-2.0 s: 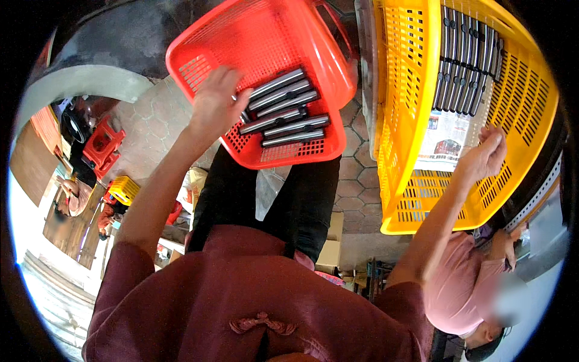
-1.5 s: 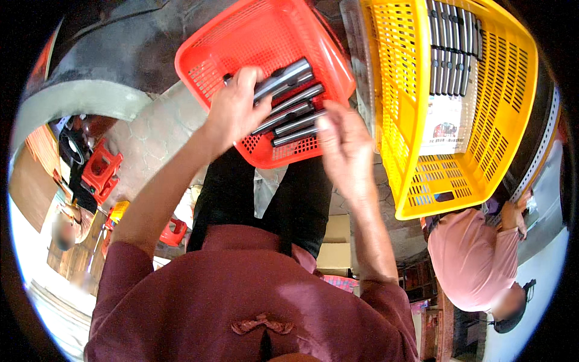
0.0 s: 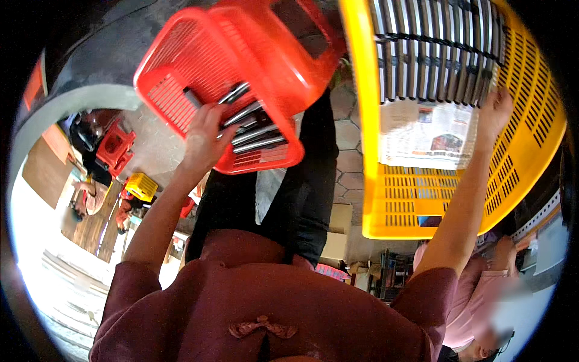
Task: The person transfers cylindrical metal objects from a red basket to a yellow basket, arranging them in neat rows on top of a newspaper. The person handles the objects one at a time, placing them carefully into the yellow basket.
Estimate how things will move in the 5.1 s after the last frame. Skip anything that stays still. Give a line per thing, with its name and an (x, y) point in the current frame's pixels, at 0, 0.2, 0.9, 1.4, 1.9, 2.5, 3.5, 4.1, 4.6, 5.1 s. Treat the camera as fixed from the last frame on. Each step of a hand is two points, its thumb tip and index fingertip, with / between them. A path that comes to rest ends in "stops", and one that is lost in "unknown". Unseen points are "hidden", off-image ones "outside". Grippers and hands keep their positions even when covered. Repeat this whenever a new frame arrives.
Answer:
metal tube with black end caps: (241, 114) (250, 109) (241, 166) (496, 90) (491, 76) hidden hidden hidden hidden hidden
metal tube with black end caps: hidden hidden (229, 110) (229, 110) (229, 110) (229, 110) (203, 163) (410, 120) (369, 78) (387, 84)
left hand: (233, 126)/(225, 106) (232, 118)/(225, 102) (242, 210)/(245, 186) (298, 187)/(307, 163) (300, 165)/(304, 146) (215, 120)/(212, 109) (206, 182)/(209, 161) (413, 99)/(424, 78) (418, 56)/(427, 46) (426, 61)/(419, 52)
right hand: (492, 87)/(496, 84) (497, 126)/(503, 119) (216, 205)/(236, 154) (487, 96)/(496, 106) (488, 88)/(492, 87) (494, 97)/(497, 94) (216, 199)/(214, 182) (394, 154)/(410, 135) (371, 106)/(382, 96) (387, 106)/(399, 100)

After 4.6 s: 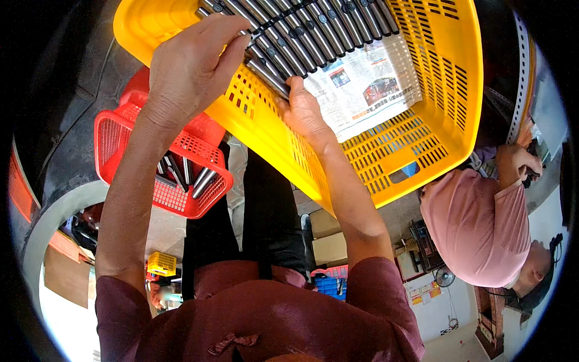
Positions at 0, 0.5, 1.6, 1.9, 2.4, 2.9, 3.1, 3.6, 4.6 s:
metal tube with black end caps: (269, 78) (282, 74) (310, 47) (299, 83) (260, 74) (255, 66) (254, 65) (258, 66) (262, 66)
left hand: (238, 41)/(240, 28) (241, 40)/(234, 39) (336, 76)/(331, 73) (274, 57)/(268, 43) (227, 19)/(231, 14) (229, 20)/(232, 20) (231, 24)/(230, 31) (233, 23)/(230, 27) (235, 26)/(238, 16)
right hand: (281, 100)/(288, 86) (292, 93)/(301, 80) (293, 109)/(313, 80) (307, 104)/(307, 92) (277, 84)/(289, 85) (267, 74)/(272, 73) (269, 75)/(272, 72) (269, 80)/(282, 80) (352, 9)/(383, 2)

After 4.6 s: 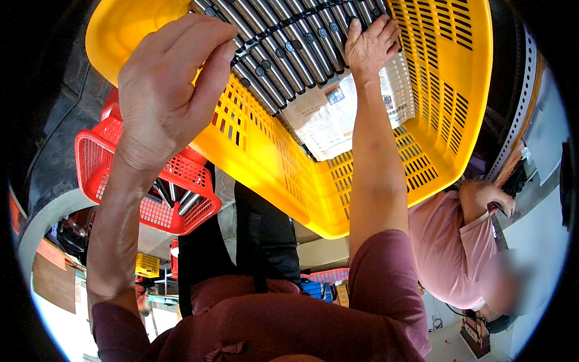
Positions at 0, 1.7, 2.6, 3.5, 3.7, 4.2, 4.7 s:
left hand: (226, 47)/(230, 34) (222, 49)/(225, 36) (227, 47)/(229, 35) (231, 46)/(225, 47) (219, 53)/(215, 56) (224, 51)/(216, 53) (226, 47)/(224, 54)
right hand: (353, 21)/(387, 16) outside (313, 32)/(346, 11) (248, 89)/(252, 59) (252, 89)/(254, 66) (261, 98)/(258, 80) (260, 102)/(256, 79)

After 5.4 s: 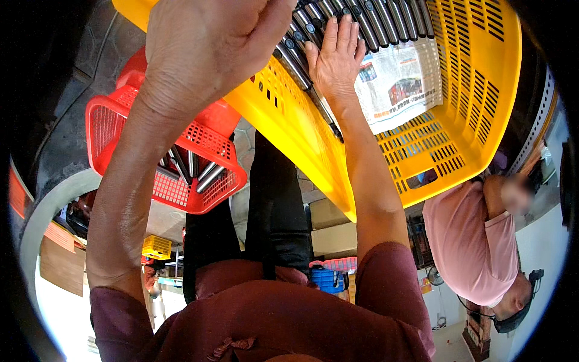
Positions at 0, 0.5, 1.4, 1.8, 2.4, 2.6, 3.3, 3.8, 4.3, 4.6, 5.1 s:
metal tube with black end caps: hidden hidden hidden hidden (151, 146) (151, 146) (129, 160) (127, 208) (181, 270) (196, 227) (208, 209)
metal tube with black end caps: (179, 166) (179, 166) (179, 166) (179, 166) (179, 166) (179, 166) (179, 166) (151, 200) (363, 149) (322, 100) (314, 90)
left hand: (279, 4)/(273, 15) outside/(268, 12) (273, 2)/(265, 4) outside (103, 142)/(102, 133) (143, 161)/(137, 153) (144, 158)/(141, 151) (150, 201)/(145, 193) (224, 264)/(214, 252) (230, 223)/(222, 225) (231, 212)/(225, 208)
right hand: (305, 42)/(328, 17) (281, 54)/(294, 23) (286, 60)/(298, 29) (308, 35)/(334, 12) (346, 165)/(349, 136) (189, 178)/(188, 167) (170, 152)/(171, 148) (148, 190)/(137, 165) (335, 172)/(359, 152) (325, 110)/(332, 101) (316, 101)/(323, 92)

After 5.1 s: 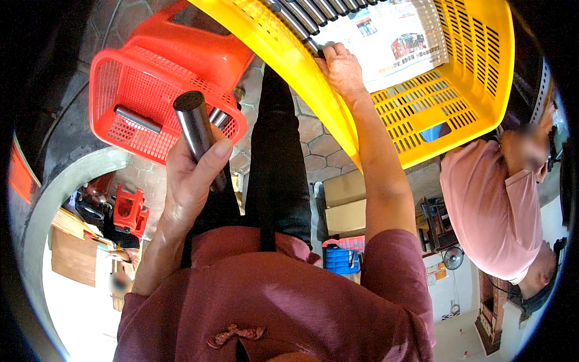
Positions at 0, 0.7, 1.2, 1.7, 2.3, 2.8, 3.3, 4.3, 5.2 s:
metal tube with black end caps: (199, 134) (222, 154) (343, 60) (336, 46) (331, 46) (335, 53) stops
metal tube with black end caps: (316, 47) (325, 58) stops
left hand: (224, 142)/(221, 144) (269, 173)/(289, 117) (237, 119)/(249, 101) (240, 132)/(250, 119) (241, 129)/(252, 118) (238, 127)/(248, 114) (238, 124)/(245, 111) (230, 127)/(231, 112) (151, 153)/(147, 145)
right hand: (319, 59)/(326, 51) (243, 207)/(253, 137) (339, 72)/(353, 67) (337, 58)/(346, 51) (330, 57)/(338, 53) (337, 86)/(339, 93) (337, 79)/(337, 86) (335, 81)/(341, 85) (198, 132)/(201, 108)

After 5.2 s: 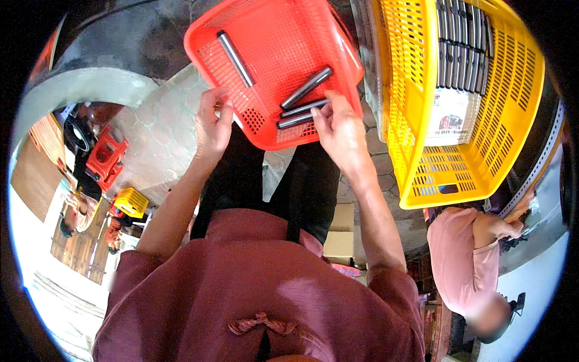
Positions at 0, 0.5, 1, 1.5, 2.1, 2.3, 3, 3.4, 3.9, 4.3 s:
metal tube with black end caps: (307, 88) (266, 61) (346, 107) (412, 105) hidden hidden hidden hidden (415, 105) (415, 105)
metal tube with black end caps: (235, 59) (235, 59) (235, 59) (235, 59) (226, 56) (226, 54) (284, 85) (401, 113) (444, 122) (420, 100)
left hand: (229, 103)/(226, 92) (228, 96)/(206, 74) (302, 109)/(308, 90) (247, 67)/(238, 63) (244, 63)/(231, 57) (241, 59)/(217, 52) (280, 64)/(283, 77) (340, 83)/(365, 80) (319, 129)/(323, 121) (246, 109)/(249, 103)
right hand: (316, 111)/(327, 94) (273, 75)/(284, 48) (334, 131)/(358, 101) (410, 114)/(417, 107) (420, 111)/(429, 107) (458, 132)/(461, 127) (290, 113)/(311, 73) (425, 142)/(422, 109) (435, 124)/(445, 125) (417, 106)/(424, 103)

